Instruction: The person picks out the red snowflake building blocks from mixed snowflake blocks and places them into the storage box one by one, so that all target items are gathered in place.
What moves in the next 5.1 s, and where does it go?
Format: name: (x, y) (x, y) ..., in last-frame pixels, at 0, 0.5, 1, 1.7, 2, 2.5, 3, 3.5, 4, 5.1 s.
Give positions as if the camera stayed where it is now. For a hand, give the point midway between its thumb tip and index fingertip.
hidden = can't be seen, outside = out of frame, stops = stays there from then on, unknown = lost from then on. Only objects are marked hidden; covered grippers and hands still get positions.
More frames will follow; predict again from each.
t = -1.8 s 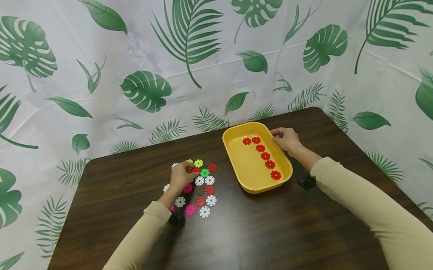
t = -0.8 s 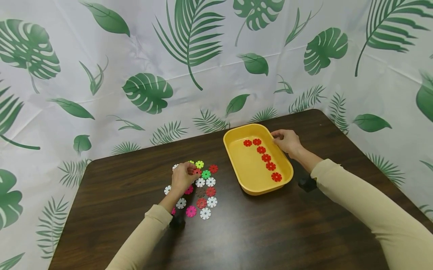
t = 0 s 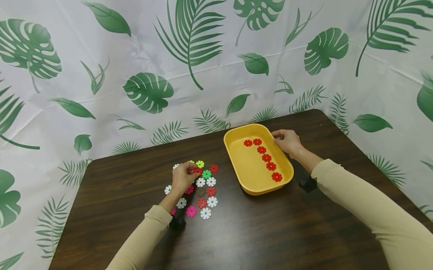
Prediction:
red snowflake block: (198, 171) (197, 170) (203, 160) (237, 149) (246, 146) (254, 145) (255, 148) (252, 149) stops
left hand: (201, 171) (200, 169) (205, 158) (238, 147) (247, 145) (256, 144) (256, 147) (253, 148) (251, 150) (253, 141)

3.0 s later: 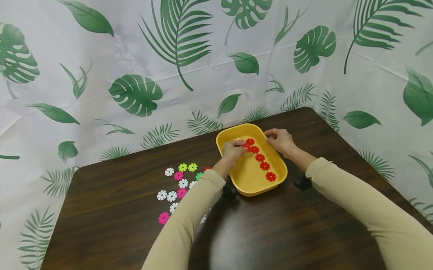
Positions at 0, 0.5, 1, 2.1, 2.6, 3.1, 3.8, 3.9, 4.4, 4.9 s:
left hand: (249, 147) (245, 148) (244, 150) (246, 141) (244, 138) (223, 140) (198, 177) (197, 182) (194, 200) (197, 203)

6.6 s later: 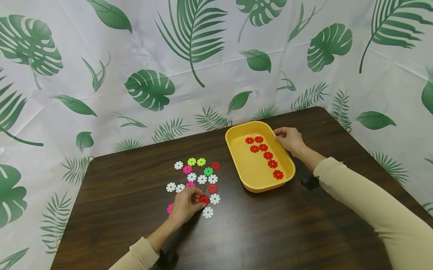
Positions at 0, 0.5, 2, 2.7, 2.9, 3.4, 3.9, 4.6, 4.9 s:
red snowflake block: (204, 200) (204, 198) (254, 150) (261, 152) (262, 154) (259, 155) stops
left hand: (207, 201) (206, 198) (254, 149) (263, 150) (263, 152) (260, 154) (259, 155) stops

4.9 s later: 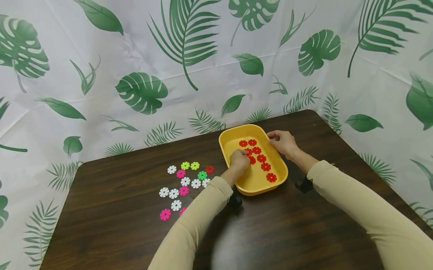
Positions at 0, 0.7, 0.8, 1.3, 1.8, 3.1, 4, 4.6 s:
left hand: (250, 156) (251, 151) (252, 149) (257, 149) (239, 146) (207, 180) (208, 190) (210, 190)

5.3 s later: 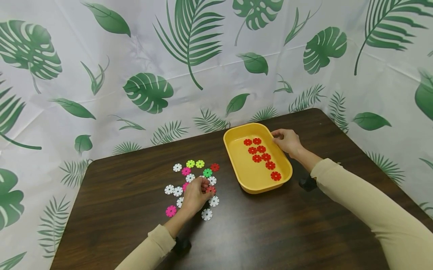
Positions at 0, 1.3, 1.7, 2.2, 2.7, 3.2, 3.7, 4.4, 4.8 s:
red snowflake block: (211, 191) (215, 177) (239, 164) (258, 159) (264, 161) (261, 166) (260, 169) stops
left hand: (214, 189) (219, 175) (242, 162) (263, 158) (266, 160) (264, 165) (262, 167) (260, 164) (259, 155)

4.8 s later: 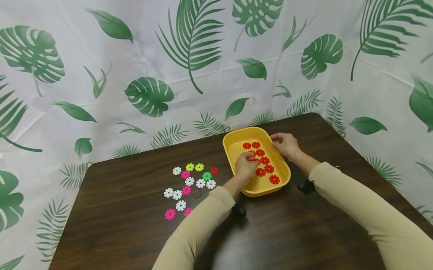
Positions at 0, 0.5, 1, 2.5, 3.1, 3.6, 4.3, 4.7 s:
left hand: (258, 158) (255, 151) (252, 151) (215, 159) (214, 166) (215, 168) stops

